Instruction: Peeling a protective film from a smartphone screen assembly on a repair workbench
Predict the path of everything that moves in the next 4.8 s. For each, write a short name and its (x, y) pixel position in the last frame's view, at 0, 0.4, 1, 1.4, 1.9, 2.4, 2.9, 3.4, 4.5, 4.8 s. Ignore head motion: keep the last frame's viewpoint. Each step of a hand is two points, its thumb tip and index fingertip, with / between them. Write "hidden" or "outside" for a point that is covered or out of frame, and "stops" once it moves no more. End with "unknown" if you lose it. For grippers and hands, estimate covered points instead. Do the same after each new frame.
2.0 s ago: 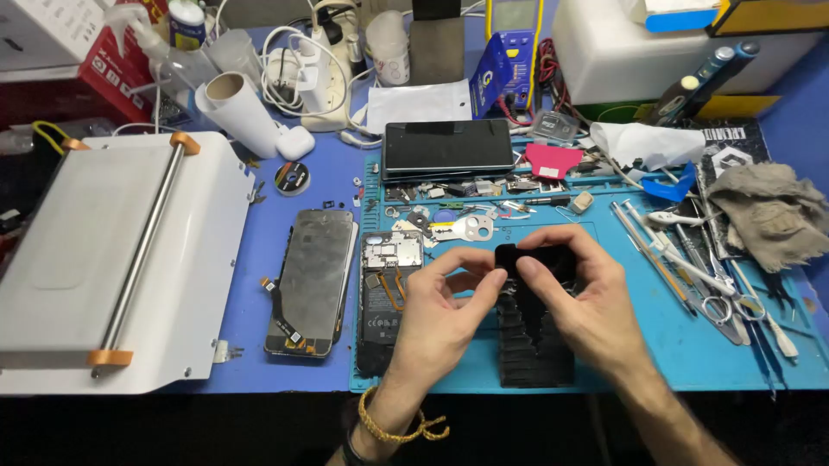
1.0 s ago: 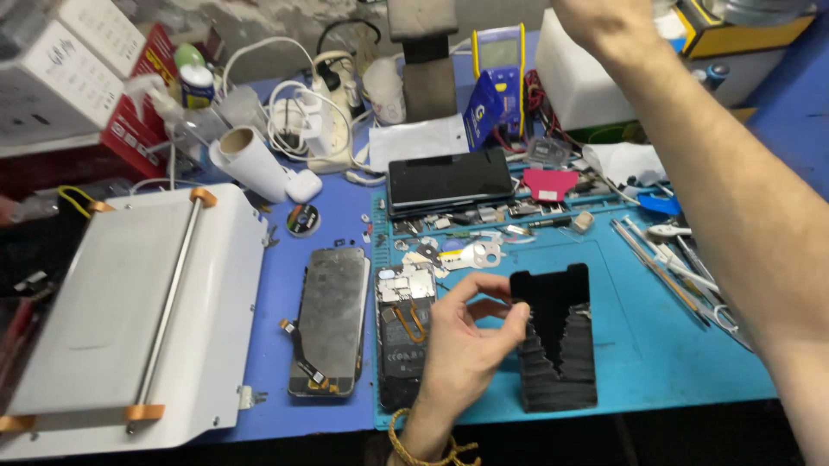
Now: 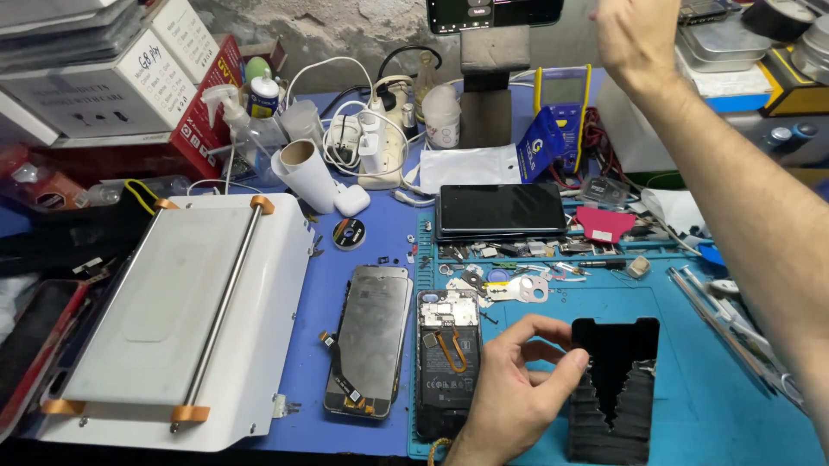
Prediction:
black smartphone screen with wrinkled film: (613, 391) (612, 390) (595, 374) stops
left hand: (581, 351)/(577, 340) (577, 345)/(574, 341) (552, 328)/(560, 338) (564, 332)/(568, 338) (565, 344)/(573, 347) (569, 348)/(577, 347) (568, 340)/(575, 347) (555, 348)/(567, 352) (566, 344)/(580, 339) (563, 353)/(580, 340)

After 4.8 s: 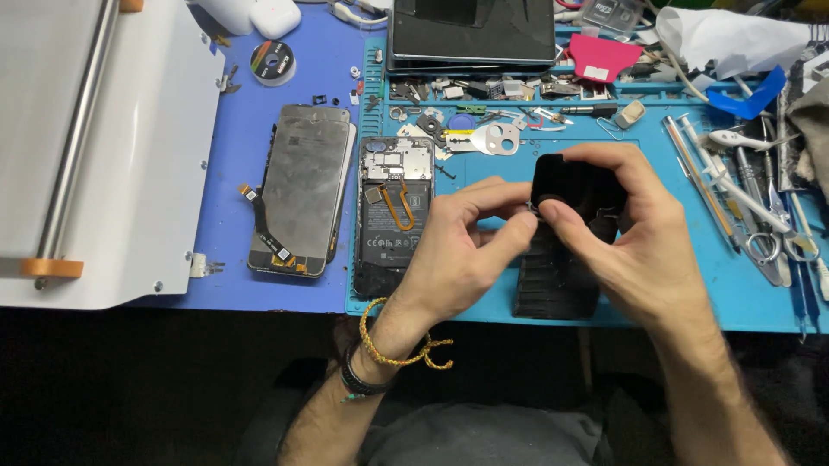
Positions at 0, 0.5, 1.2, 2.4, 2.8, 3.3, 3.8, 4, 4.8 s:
left hand: (530, 217)/(553, 203) (536, 217)/(556, 201) (535, 203)/(551, 201) (530, 234)/(556, 199) (537, 208)/(551, 211) (531, 231)/(555, 211) (540, 228)/(559, 211) (537, 239)/(559, 209) (533, 234)/(556, 215)
right hand: (548, 206)/(566, 161) (555, 187)/(562, 161) (547, 233)/(560, 156) (547, 194)/(566, 158) (547, 223)/(562, 158) (550, 213)/(564, 158) (561, 207)/(562, 159) (548, 202)/(564, 156) (546, 210)/(563, 157)

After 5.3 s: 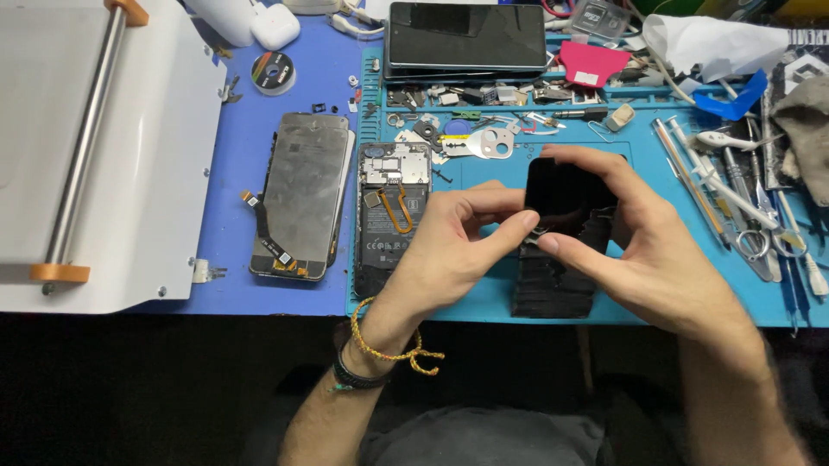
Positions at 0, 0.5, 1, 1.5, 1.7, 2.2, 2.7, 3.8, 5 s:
left hand: (534, 218)/(551, 213) (533, 206)/(532, 229) (536, 238)/(558, 203) (540, 221)/(554, 209) (540, 225)/(555, 205) (540, 228)/(539, 253) (537, 218)/(537, 233) (529, 243)/(545, 234) (536, 248)/(545, 234)
right hand: (550, 236)/(550, 157) (545, 231)/(563, 163) (553, 212)/(562, 157) (558, 239)/(585, 135) (596, 216)/(650, 125) (564, 210)/(580, 186) (547, 243)/(576, 197) (557, 231)/(582, 184) (538, 230)/(578, 181)

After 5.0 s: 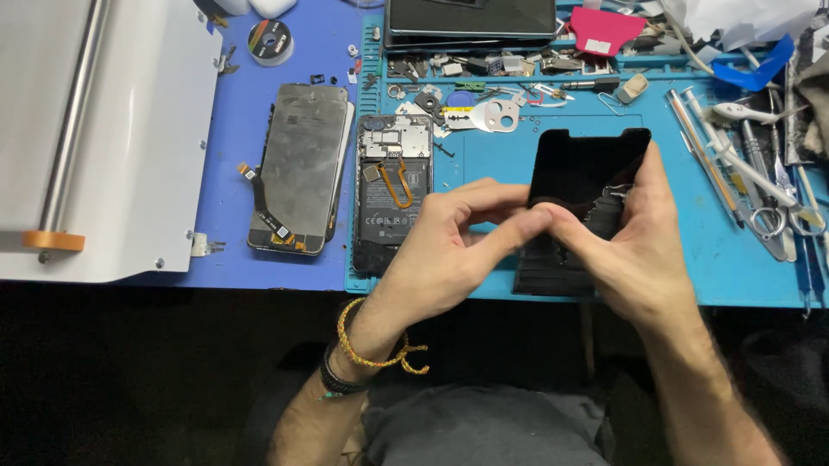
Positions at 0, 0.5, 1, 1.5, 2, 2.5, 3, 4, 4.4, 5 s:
left hand: (538, 222)/(548, 208) (537, 200)/(539, 203) (525, 206)/(545, 208) (531, 214)/(550, 197) (536, 206)/(543, 204) (536, 235)/(548, 209) (536, 220)/(546, 205) (535, 231)/(547, 206) (534, 221)/(540, 199) (526, 214)/(535, 205)
right hand: (540, 205)/(584, 154) (553, 227)/(578, 163) (542, 209)/(583, 155) (550, 202)/(579, 155) (553, 231)/(573, 161) (540, 211)/(574, 157) (554, 230)/(571, 165) (546, 220)/(570, 166) (554, 238)/(568, 169) (541, 231)/(576, 160)

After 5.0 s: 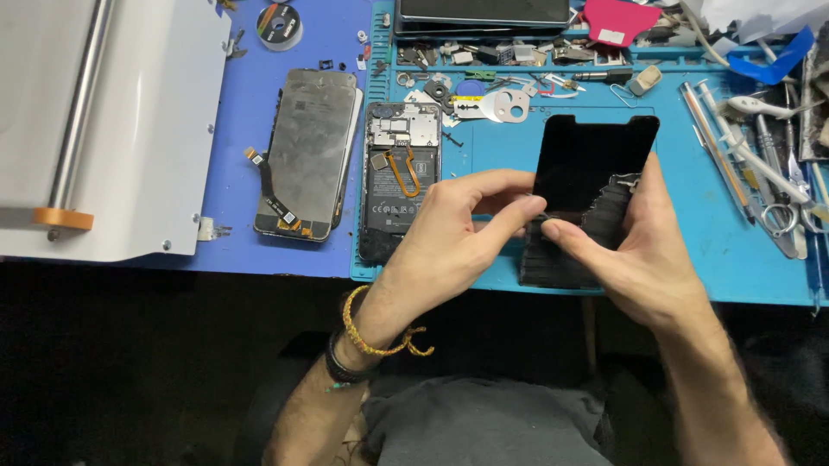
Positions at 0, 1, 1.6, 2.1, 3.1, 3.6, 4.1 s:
left hand: (535, 202)/(545, 194) (537, 218)/(550, 195) (551, 199)/(552, 210) (550, 222)/(561, 208) (547, 205)/(550, 214) (545, 225)/(563, 215) (537, 234)/(552, 209)
right hand: (550, 221)/(587, 150) (558, 229)/(597, 166) (552, 225)/(593, 163) (560, 216)/(596, 171) (555, 237)/(575, 174) (554, 220)/(581, 172) (560, 209)/(578, 165)

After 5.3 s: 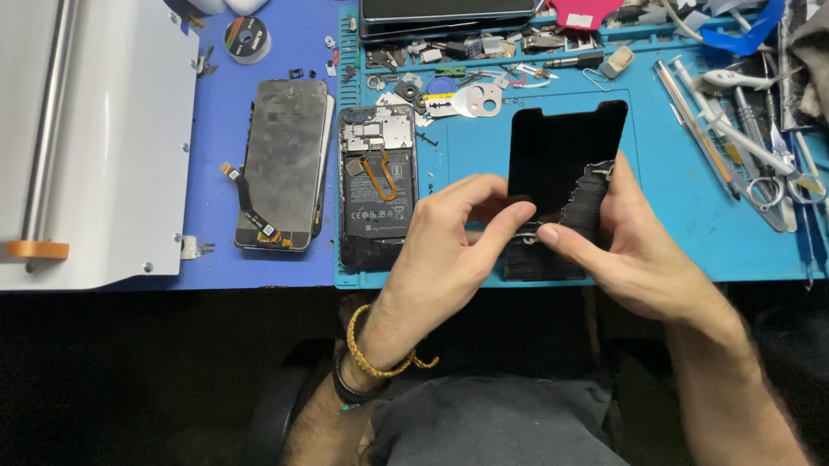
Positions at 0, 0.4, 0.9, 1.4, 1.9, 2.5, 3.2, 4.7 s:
left hand: (526, 206)/(518, 218) (526, 223)/(529, 201) (517, 220)/(526, 199) (508, 207)/(514, 201) (511, 220)/(491, 246) (514, 227)/(497, 247) (513, 227)/(491, 248) (510, 235)/(509, 236)
right hand: (544, 230)/(556, 148) (534, 205)/(550, 151) (547, 207)/(550, 156) (534, 225)/(555, 153) (524, 218)/(552, 149) (535, 213)/(547, 157) (535, 226)/(549, 149) (530, 230)/(548, 153)

